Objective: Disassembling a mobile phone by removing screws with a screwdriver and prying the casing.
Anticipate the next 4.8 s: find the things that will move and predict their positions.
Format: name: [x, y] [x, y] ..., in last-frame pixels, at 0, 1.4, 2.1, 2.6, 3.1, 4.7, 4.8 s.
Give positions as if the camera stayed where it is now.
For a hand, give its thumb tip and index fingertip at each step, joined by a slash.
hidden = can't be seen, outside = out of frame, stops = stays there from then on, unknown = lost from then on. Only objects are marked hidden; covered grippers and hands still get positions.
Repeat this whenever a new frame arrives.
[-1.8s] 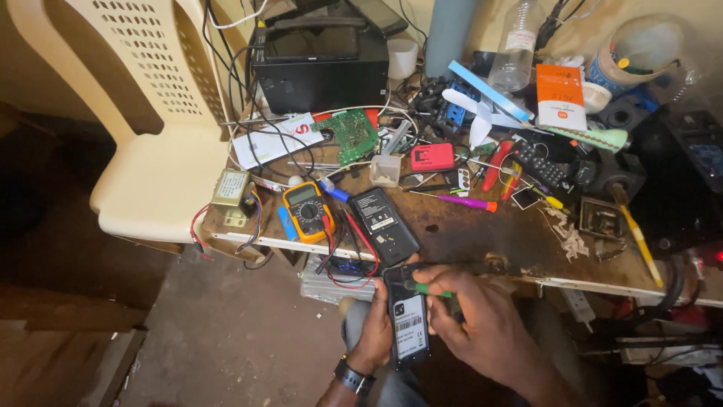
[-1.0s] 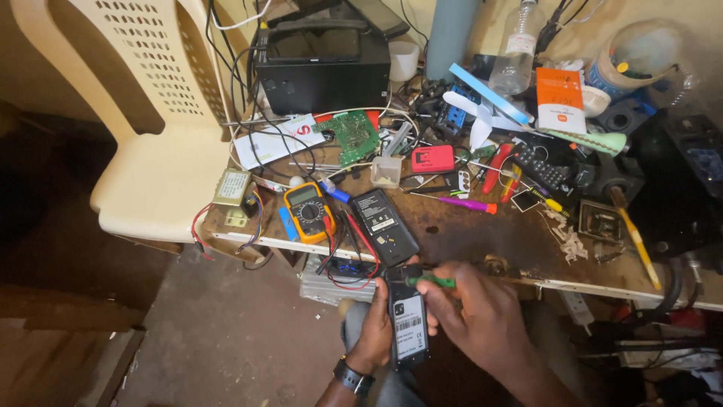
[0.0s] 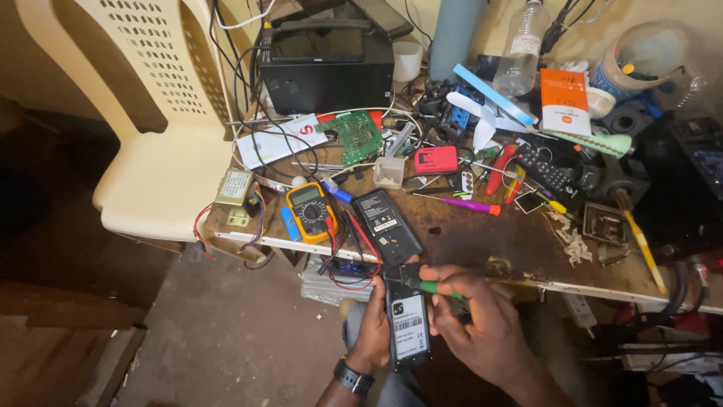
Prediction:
black phone with white barcode label: [407, 317] [389, 302] [393, 309] [396, 314] [398, 316] [393, 322] [395, 322]
green-handled screwdriver: [433, 287] [440, 272] [460, 289] [484, 284] [467, 241] [473, 220] [473, 220]
left hand: [375, 280]/[418, 258] [342, 275]/[405, 250] [356, 276]/[405, 254] [359, 278]/[415, 262] [364, 281]/[419, 267] [386, 303]/[416, 297] unknown
right hand: [438, 304]/[441, 293] [447, 287]/[450, 278] [462, 302]/[478, 281] [494, 291]/[514, 279] [476, 254]/[478, 247] [718, 390]/[710, 400] [708, 387]/[715, 391]

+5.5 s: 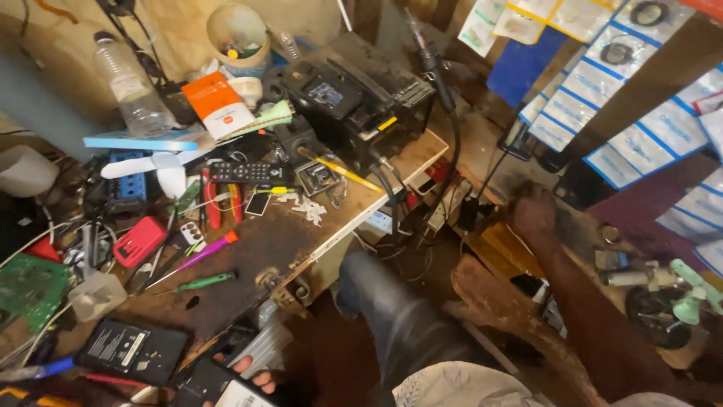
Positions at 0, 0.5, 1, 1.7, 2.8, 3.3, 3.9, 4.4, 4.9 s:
black phone with white barcode label: [246, 400] [254, 392] [274, 405] outside outside outside outside outside outside
small thin metal pry blade: hidden hidden hidden [279, 393] [273, 400] [282, 379] [285, 382] [282, 374] [275, 379]
right hand: [505, 209]/[522, 195] [519, 212]/[519, 206] [362, 323]/[352, 315] [286, 398]/[281, 384] [279, 397]/[269, 392] [287, 379]/[283, 379] [287, 379]/[289, 378] [285, 374]/[284, 371] [281, 381]/[278, 376]

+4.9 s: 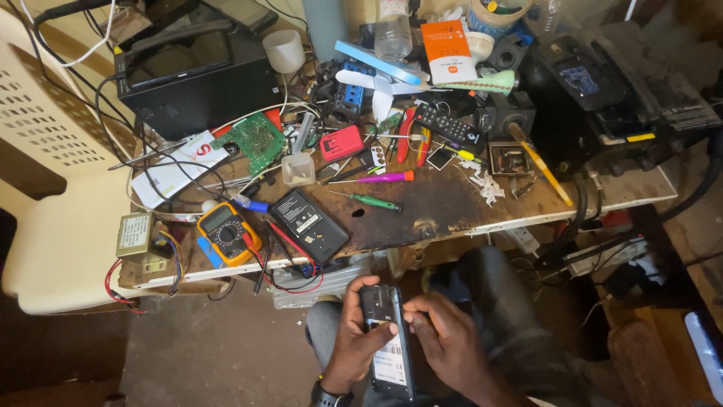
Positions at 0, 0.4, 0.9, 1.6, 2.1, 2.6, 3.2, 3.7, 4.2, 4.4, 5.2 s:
black phone with white barcode label: [387, 341] [385, 345] [389, 345] [389, 340] [392, 343] [399, 350] [395, 330] [398, 323] [382, 316] [383, 323] [388, 323]
small thin metal pry blade: [404, 311] [406, 302] [408, 298] [409, 300] [412, 306] [411, 313] [411, 300] [408, 307] [404, 315] [401, 331] [409, 335]
left hand: [397, 323]/[375, 280] [396, 328]/[377, 283] [402, 329]/[384, 289] [401, 327]/[378, 279] [404, 331]/[385, 285] [408, 340]/[389, 291] [402, 317]/[377, 279] [407, 326]/[386, 277] [408, 332]/[368, 273] [408, 335]/[369, 279] [401, 338]/[377, 282]
right hand: [411, 316]/[406, 310] [414, 309]/[409, 300] [417, 303]/[411, 297] [418, 303]/[412, 296] [419, 309]/[412, 304] [416, 315]/[412, 311] [418, 300]/[411, 296] [416, 311]/[410, 304] [412, 319]/[405, 312] [409, 334]/[402, 326] [419, 341]/[409, 333]

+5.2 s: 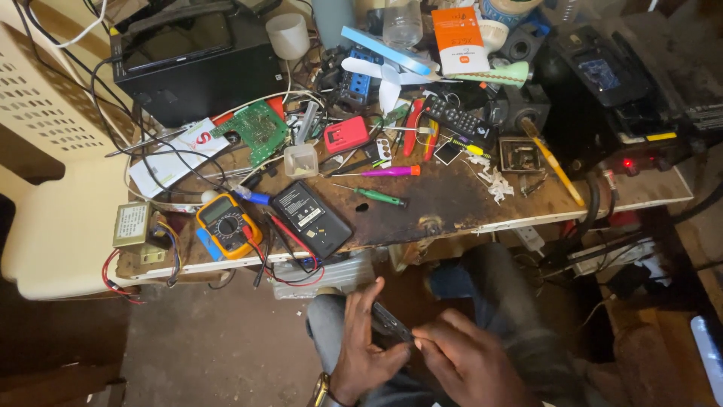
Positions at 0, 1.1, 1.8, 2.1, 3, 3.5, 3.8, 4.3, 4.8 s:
black phone with white barcode label: [391, 323] [393, 324] [392, 326] [391, 327] [397, 330] [398, 332] [397, 331] [401, 335] [403, 334]
left hand: [404, 339]/[380, 281] [404, 338]/[380, 280] [404, 342]/[381, 283] [403, 340]/[383, 284] [407, 347]/[389, 284] [412, 346]/[392, 285] stops
right hand: [423, 344]/[412, 334] [417, 331]/[418, 342] [419, 337]/[412, 333] [416, 337]/[409, 333] [417, 328]/[415, 339] [419, 331]/[413, 337] [416, 334]/[411, 336] [415, 330]/[413, 336] [414, 327]/[413, 335]

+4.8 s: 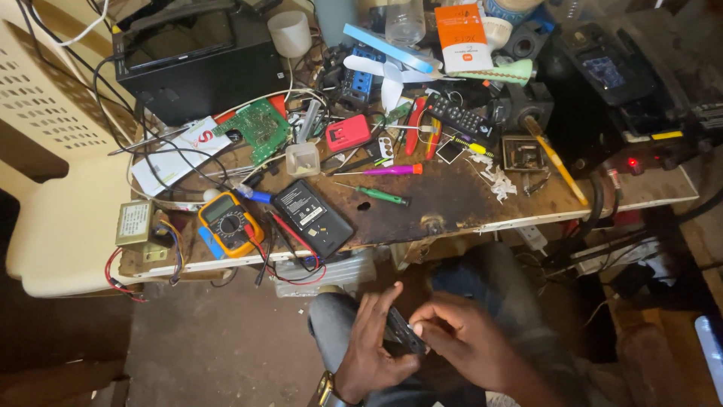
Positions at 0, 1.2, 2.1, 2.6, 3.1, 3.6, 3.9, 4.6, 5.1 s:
black phone with white barcode label: [403, 331] [404, 330] [413, 339] [405, 317] [395, 293] [353, 299] [349, 305] stops
small thin metal pry blade: [411, 327] [413, 315] [419, 324] hidden hidden hidden [389, 339] [386, 349] [390, 342]
left hand: [413, 348]/[397, 285] [416, 350]/[396, 305] [423, 363]/[410, 314] [418, 342]/[403, 298] [384, 308]/[387, 310] [346, 296]/[351, 280] [340, 304]/[354, 279] [342, 311]/[346, 294] [349, 307]/[344, 296]
right hand: [415, 325]/[414, 332] [420, 318]/[418, 324] [426, 323]/[424, 326] [411, 334]/[411, 338] [428, 329]/[421, 323] [404, 349]/[400, 345] [399, 343]/[393, 337] [392, 354]/[390, 345] [396, 345]/[393, 344]

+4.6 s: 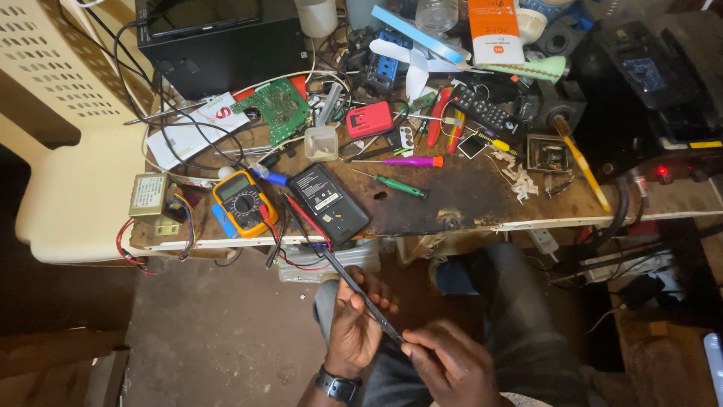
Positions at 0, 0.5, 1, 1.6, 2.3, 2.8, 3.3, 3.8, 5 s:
black phone with white barcode label: [361, 297] [361, 293] [366, 296] [366, 294] [372, 289] [374, 288] [378, 289] [383, 294] [388, 294]
small thin metal pry blade: [401, 340] [405, 333] [403, 339] [404, 334] [404, 309] [405, 305] [406, 308] [410, 311] [413, 313]
left hand: [359, 299]/[361, 282] [365, 295]/[359, 284] [368, 295]/[363, 282] [368, 290]/[364, 277] [384, 293]/[371, 259] [391, 294]/[370, 256] [394, 298]/[376, 261] [397, 299]/[381, 267] [402, 302]/[385, 275]
right hand: [407, 346]/[406, 337] [412, 337]/[409, 336] [410, 338]/[404, 342] [413, 336]/[407, 333] [412, 312]/[405, 306] [413, 309]/[407, 301] [414, 311]/[407, 308] [417, 310]/[416, 316] [420, 315]/[417, 317]

